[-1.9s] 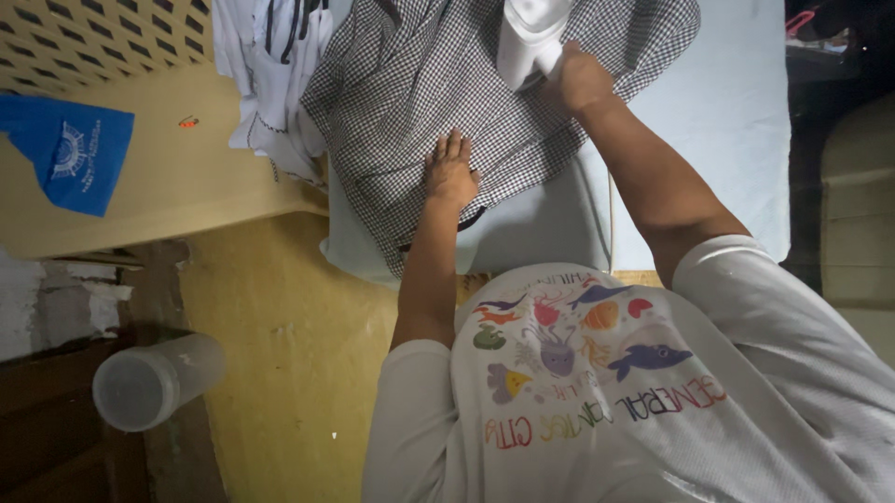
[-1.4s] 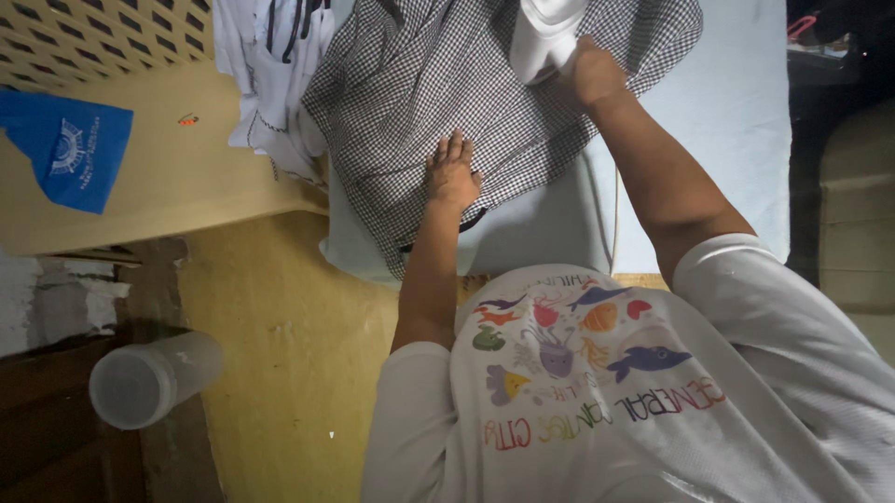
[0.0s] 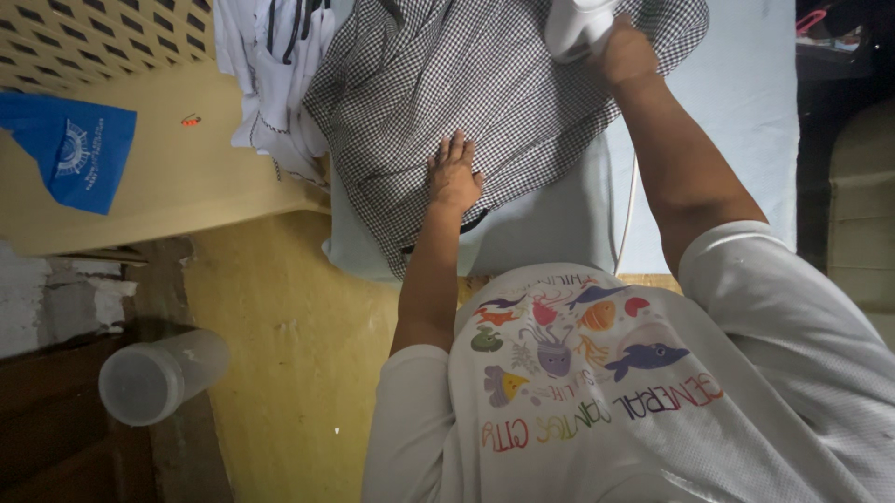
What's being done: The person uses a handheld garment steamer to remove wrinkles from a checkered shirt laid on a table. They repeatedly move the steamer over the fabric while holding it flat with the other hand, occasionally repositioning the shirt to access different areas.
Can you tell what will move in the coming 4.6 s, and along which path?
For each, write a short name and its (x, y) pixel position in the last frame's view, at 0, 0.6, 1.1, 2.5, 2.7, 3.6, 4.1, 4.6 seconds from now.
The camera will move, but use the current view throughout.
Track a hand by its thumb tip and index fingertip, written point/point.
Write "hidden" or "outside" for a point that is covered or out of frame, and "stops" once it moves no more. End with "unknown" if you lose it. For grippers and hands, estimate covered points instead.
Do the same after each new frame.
white handheld garment steamer: (580, 22) (588, 23) (590, 23) (481, 17) (486, 8) (531, 9) (467, 33) (439, 67)
left hand: (480, 176)/(470, 141) (481, 176)/(469, 142) (480, 176)/(469, 141) (361, 142)/(339, 153) (359, 133)/(342, 150) (337, 144)/(320, 141) (446, 166)/(427, 143) (449, 166)/(420, 133)
right hand: (593, 60)/(621, 29) (603, 54)/(633, 24) (603, 51)/(632, 26) (499, 63)/(519, 29) (502, 47)/(526, 16) (541, 49)/(569, 21) (488, 87)/(506, 50) (467, 124)/(477, 81)

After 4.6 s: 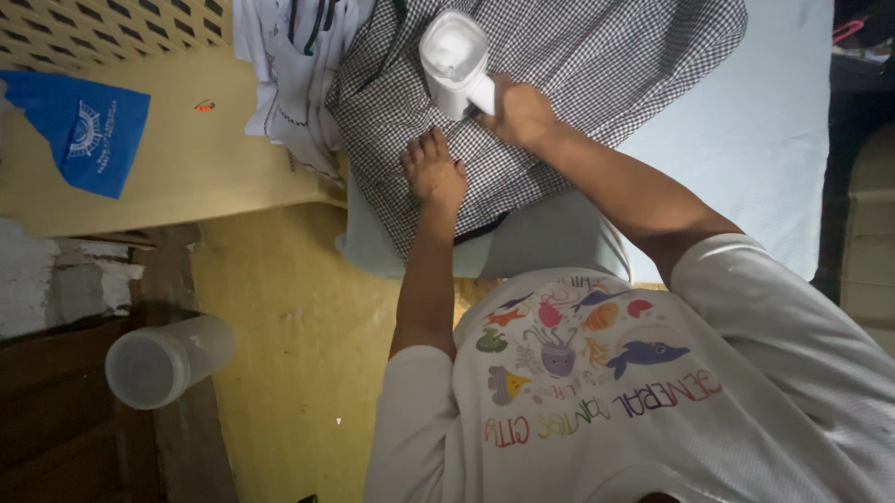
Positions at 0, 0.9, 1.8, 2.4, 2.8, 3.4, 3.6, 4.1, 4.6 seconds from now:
white handheld garment steamer: (456, 64) (476, 54) (524, 30) (524, 28) (526, 28) (535, 24) (538, 23) (541, 20) (553, 18)
right hand: (482, 122)/(493, 79) (499, 109)/(516, 81) (546, 69)/(562, 44) (542, 73)/(565, 41) (549, 66)/(567, 40) (555, 55)/(574, 31) (558, 54)/(578, 30) (561, 50)/(585, 21) (572, 44)/(596, 12)

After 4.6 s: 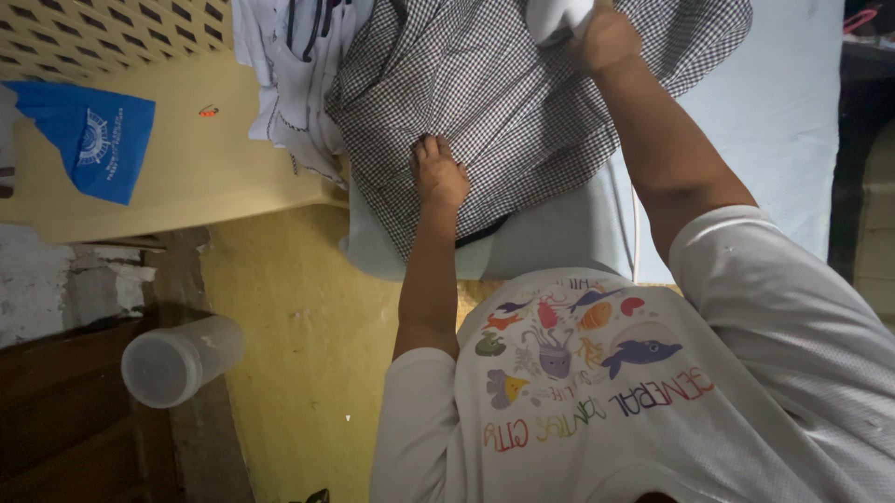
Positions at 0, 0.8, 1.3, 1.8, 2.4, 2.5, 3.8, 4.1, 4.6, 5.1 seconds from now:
white handheld garment steamer: (558, 15) (577, 12) (581, 15) (585, 16) (524, 50) (515, 53) (436, 105) (445, 93) (458, 81) (465, 75)
left hand: (462, 167)/(436, 138) (461, 167)/(436, 138) (460, 166)/(434, 137) (462, 167)/(439, 134) (392, 168)/(360, 161) (391, 170)/(364, 156) (444, 178)/(424, 152) stops
right hand: (577, 42)/(601, 9) (592, 41)/(612, 15) (594, 43)/(613, 18) (593, 40)/(619, 6) (544, 98)/(557, 58) (534, 107)/(545, 68) (475, 155)/(479, 119) (483, 147)/(488, 111) (493, 137)/(501, 103) (498, 134)/(506, 99)

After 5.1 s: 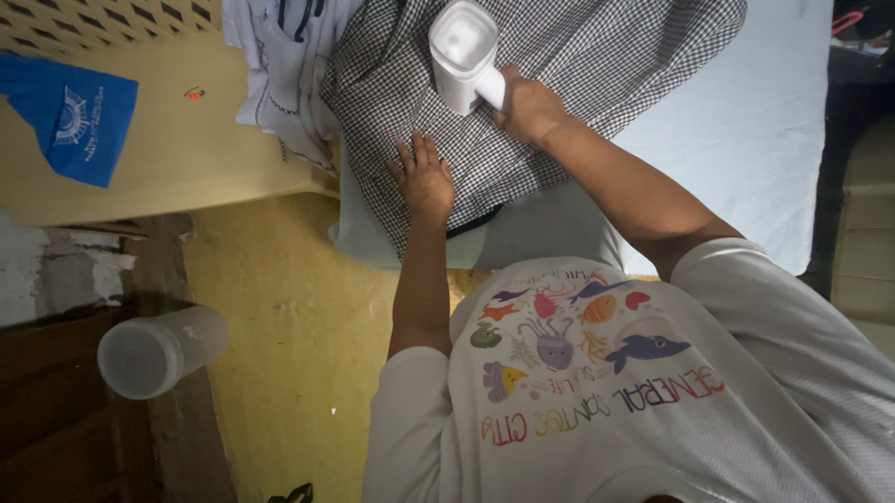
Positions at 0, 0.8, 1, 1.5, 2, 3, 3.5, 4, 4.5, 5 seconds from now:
white handheld garment steamer: (466, 56) (470, 51) (475, 48) (487, 40) (492, 38) (503, 35) (505, 33) (509, 32) (511, 30) (517, 26)
right hand: (499, 117)/(506, 82) (501, 112)/(511, 77) (503, 109)/(515, 74) (514, 100)/(528, 64) (517, 97)/(533, 62) (525, 91)/(542, 55) (528, 88)/(545, 51) (530, 84)/(550, 50) (534, 82)/(554, 46) (537, 77)/(557, 38)

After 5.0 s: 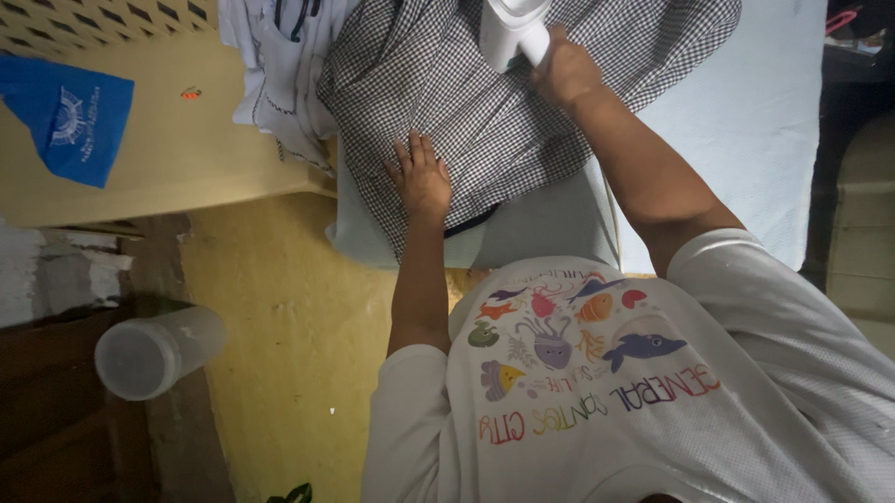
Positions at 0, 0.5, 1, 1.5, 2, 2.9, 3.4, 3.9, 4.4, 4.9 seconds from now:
white handheld garment steamer: (515, 25) (518, 23) (522, 22) (527, 19) (531, 20) (535, 16) (539, 15) (544, 14) (549, 12) (552, 14)
right hand: (535, 76)/(555, 37) (539, 73)/(559, 36) (544, 69)/(565, 32) (548, 63)/(569, 26) (550, 65)/(572, 28) (556, 57)/(577, 23) (562, 50)/(581, 22) (563, 52)/(586, 19) (572, 44)/(593, 10) (577, 43)/(602, 2)

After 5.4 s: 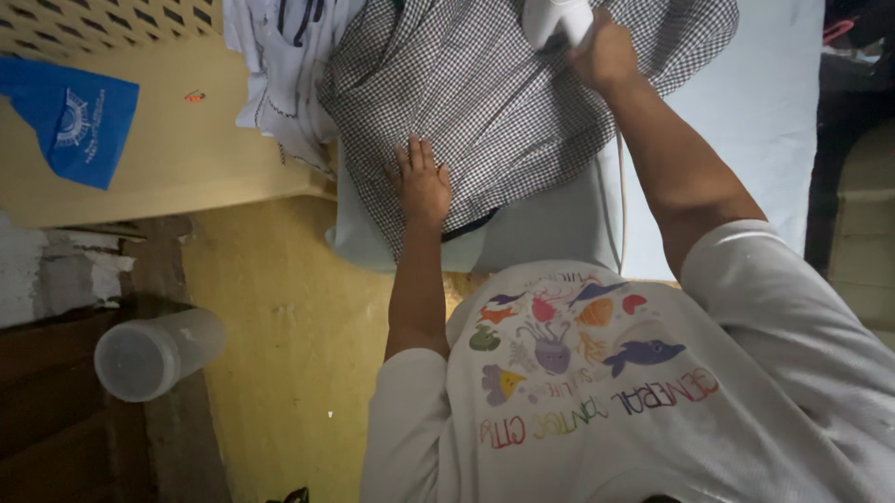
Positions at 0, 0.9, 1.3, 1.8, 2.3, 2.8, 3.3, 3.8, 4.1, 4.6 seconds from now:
white handheld garment steamer: (557, 17) (510, 93) (506, 112) (530, 99) (546, 85) (566, 78) (574, 73) (575, 73) (578, 72) (585, 69)
left hand: (445, 168)/(421, 141) (477, 174)/(463, 143) (484, 176)/(469, 146) stops
right hand: (574, 50)/(596, 17) (537, 160)/(544, 116) (535, 173)/(544, 131) (552, 163)/(566, 127) (568, 153)/(583, 120) (582, 143)/(600, 109) (588, 139)/(608, 105) (590, 140)/(610, 107) (593, 137)/(614, 103) (601, 131)/(622, 99)

